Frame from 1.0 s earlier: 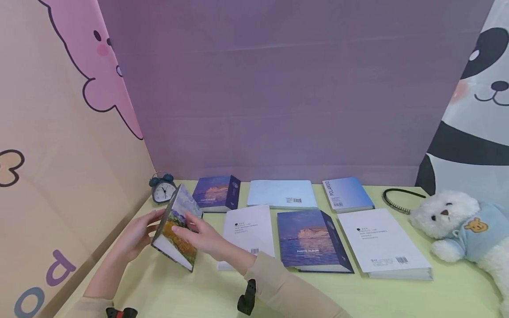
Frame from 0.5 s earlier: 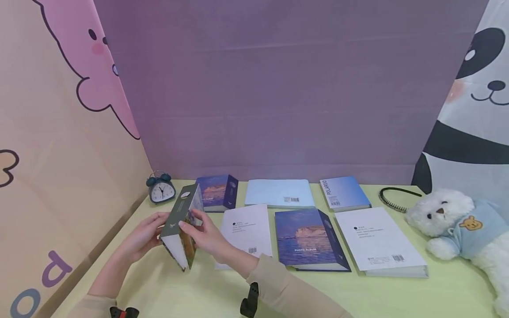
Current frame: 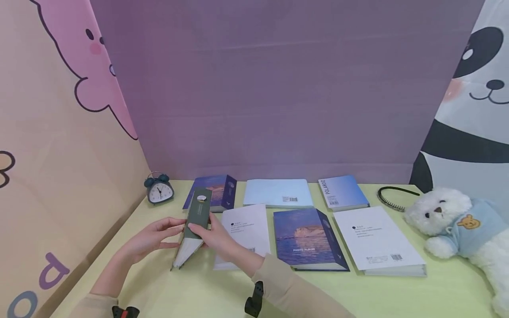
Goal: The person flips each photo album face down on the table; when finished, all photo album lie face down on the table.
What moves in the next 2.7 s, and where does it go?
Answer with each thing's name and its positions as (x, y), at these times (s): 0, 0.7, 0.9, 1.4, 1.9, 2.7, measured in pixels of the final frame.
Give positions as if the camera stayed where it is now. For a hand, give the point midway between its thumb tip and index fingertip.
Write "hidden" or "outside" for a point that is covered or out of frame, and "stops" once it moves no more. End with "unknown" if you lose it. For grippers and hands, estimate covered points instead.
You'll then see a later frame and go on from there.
photo album with mountain landscape cover and green spine: (193, 229) (184, 234) (183, 236) (177, 238) stops
left hand: (197, 224) (198, 233) (196, 235) (193, 238) stops
right hand: (207, 215) (214, 229) (212, 233) (207, 240) stops

